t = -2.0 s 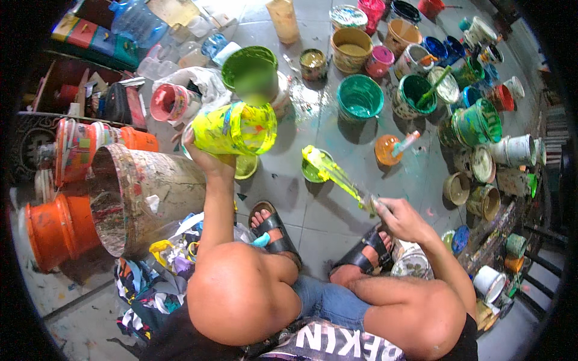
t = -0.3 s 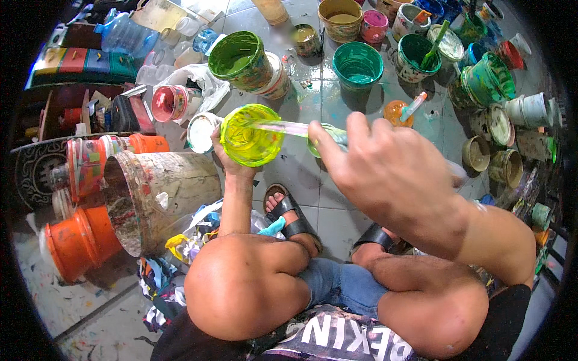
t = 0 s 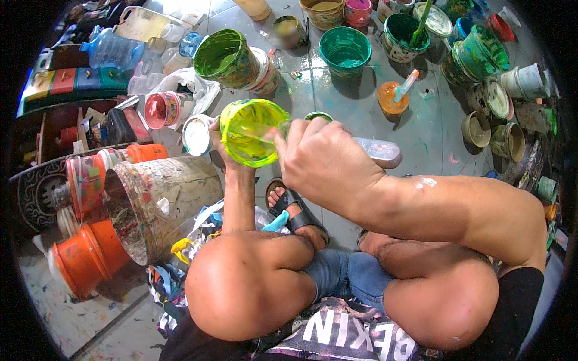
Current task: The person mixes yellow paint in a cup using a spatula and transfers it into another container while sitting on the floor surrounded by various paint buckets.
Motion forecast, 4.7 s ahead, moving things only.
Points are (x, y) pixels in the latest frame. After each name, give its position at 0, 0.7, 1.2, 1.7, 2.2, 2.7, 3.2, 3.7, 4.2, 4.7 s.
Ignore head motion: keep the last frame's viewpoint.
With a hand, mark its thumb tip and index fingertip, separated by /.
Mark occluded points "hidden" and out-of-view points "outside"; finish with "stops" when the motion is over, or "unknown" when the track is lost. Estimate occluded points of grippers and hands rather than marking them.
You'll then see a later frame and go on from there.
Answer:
neon yellow paint cup: (253, 133) (248, 130) (254, 126) (258, 123) (250, 128) (252, 123) (238, 113) (252, 131) (243, 127) (151, 140)
long metal spatula: (303, 143) (310, 135) (316, 133) (319, 139) (314, 130) (333, 135) (317, 96) (315, 129) (314, 167) (367, 143)
left hand: (215, 120)/(241, 103) (212, 119)/(240, 101) (216, 115)/(244, 99) (216, 111)/(244, 95) (213, 113)/(241, 96) (213, 113)/(241, 94) (202, 121)/(222, 95) (192, 129)/(222, 98) (190, 119)/(214, 90) (144, 162)/(150, 134)
right hand: (305, 146)/(304, 133) (301, 141)/(306, 132) (307, 138)/(310, 126) (308, 142)/(310, 128) (309, 134)/(316, 128) (320, 123)/(328, 113) (299, 112)/(299, 98) (311, 124)/(324, 128) (306, 164)/(327, 190) (390, 155)/(386, 144)

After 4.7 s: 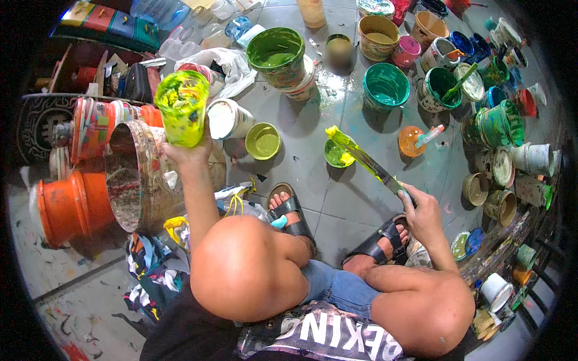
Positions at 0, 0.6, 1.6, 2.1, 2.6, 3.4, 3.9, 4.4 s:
neon yellow paint cup: (183, 108) (145, 71) (169, 78) (184, 81) stops
long metal spatula: (384, 177) (381, 183) (391, 200) (401, 205) (411, 173) (406, 158) (414, 142) (403, 149)
small clear cup of green paint: (340, 153) (340, 153) (340, 153) (340, 153) (342, 152) (343, 149) (336, 119) (325, 128)
left hand: (165, 127)/(181, 101) (124, 103)/(150, 78) (204, 73)/(170, 92) (231, 100)/(195, 105) (348, 168)/(331, 136) (345, 168)/(336, 133) (312, 120)/(331, 110) (310, 111)/(317, 102)
right hand: (401, 193)/(400, 183) (394, 210)/(391, 191) (406, 230)/(405, 207) (418, 238)/(412, 214) (444, 204)/(431, 171) (442, 183)/(424, 152) (460, 176)/(439, 139) (425, 169)/(432, 163)

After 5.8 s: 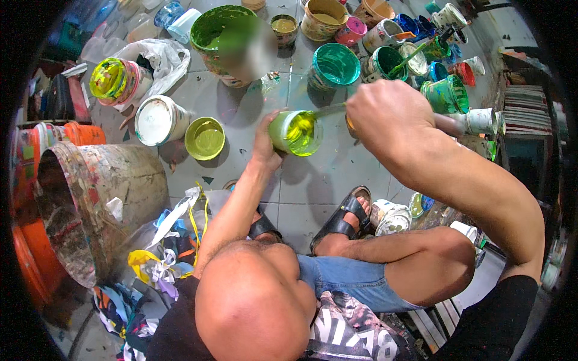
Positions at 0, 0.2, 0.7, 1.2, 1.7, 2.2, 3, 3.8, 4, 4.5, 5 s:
long metal spatula: (361, 108) (356, 154) (333, 173) (347, 147) (357, 119) (357, 154) (332, 181) (358, 136) (327, 179) (360, 122) (351, 141)
small clear cup of green paint: (294, 133) (293, 136) (292, 137) (294, 135) (295, 141) (291, 141) (294, 145) (297, 147) (292, 147) (302, 147) (294, 144)
left hand: (273, 112)/(287, 109) (273, 114)/(287, 111) (274, 114)/(289, 114) (275, 115)/(290, 116) (275, 118)/(289, 120) (278, 118)/(292, 119) (278, 120)/(293, 124) (282, 123)/(295, 127) (278, 124)/(295, 127) (283, 124)/(301, 128) (281, 124)/(291, 126)
right hand: (364, 145)/(368, 144) (361, 157)/(364, 157) (355, 170)/(358, 169) (353, 161)/(354, 162) (360, 142)/(363, 143) (368, 157)/(369, 160) (350, 179)/(353, 178) (358, 153)/(359, 153) (340, 180)/(342, 182) (366, 136)/(367, 136) (357, 154)/(360, 155)

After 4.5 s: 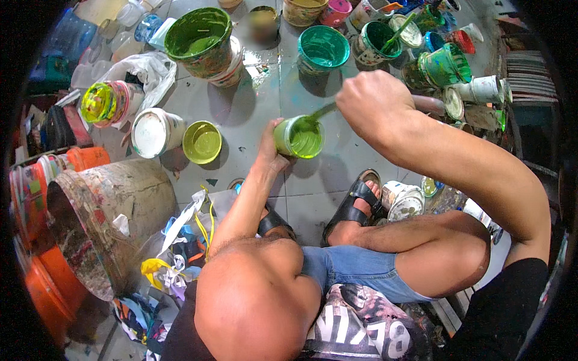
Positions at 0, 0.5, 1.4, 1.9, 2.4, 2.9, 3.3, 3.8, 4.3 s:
long metal spatula: (352, 104) (346, 125) (343, 127) (338, 112) (324, 94) (324, 84) (316, 130) (312, 113) (321, 126)
small clear cup of green paint: (300, 136) (291, 135) (296, 131) (294, 120) (294, 120) (297, 123) stops
left hand: (277, 116)/(297, 117) (275, 116)/(286, 117) (272, 118)/(292, 120) (284, 143)/(272, 121) (301, 144)/(270, 121) (307, 135)/(286, 108) stops
right hand: (361, 118)/(363, 117) (354, 138)/(357, 138) (351, 133)/(352, 133) (354, 115)/(348, 105) (347, 101)/(332, 81) (309, 80)/(309, 98) (291, 125)/(301, 134) (290, 115)/(305, 127) (300, 115)/(308, 124)

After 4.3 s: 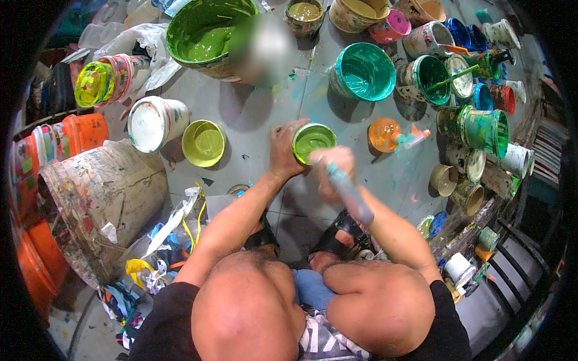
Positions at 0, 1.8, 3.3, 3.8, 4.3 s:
long metal spatula: (334, 171) (308, 194) (336, 163) (322, 184) (357, 140)
right hand: (315, 153)/(321, 163) (299, 168)/(308, 173) (311, 160)/(319, 167) (302, 172)/(309, 177) (341, 130)/(342, 147)

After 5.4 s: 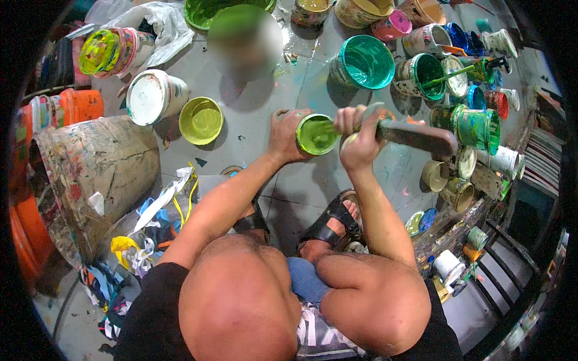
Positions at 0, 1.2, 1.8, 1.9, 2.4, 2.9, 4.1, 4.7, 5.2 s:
long metal spatula: (370, 127) (346, 157) (319, 171) (352, 145) (384, 148) (386, 176) (428, 164) (473, 199) (330, 241)
small clear cup of green paint: (317, 134) (317, 140) (314, 140) (318, 140) (318, 140) (315, 140) (326, 152) (323, 153) (323, 129)
left hand: (314, 149)/(310, 119) (312, 148)/(309, 121) (309, 147)/(305, 119) (316, 153)/(313, 121) (319, 153)/(314, 121) (312, 159)/(308, 121) (331, 176)/(325, 128) (324, 177)/(316, 128) (327, 158)/(314, 105)
right hand: (341, 121)/(337, 137) (323, 141)/(322, 152) (301, 156)/(304, 158) (326, 142)/(328, 148) (390, 131)/(369, 154) (397, 170)/(372, 179) (459, 147)/(437, 165) (518, 202)/(485, 214) (322, 265)/(324, 260)

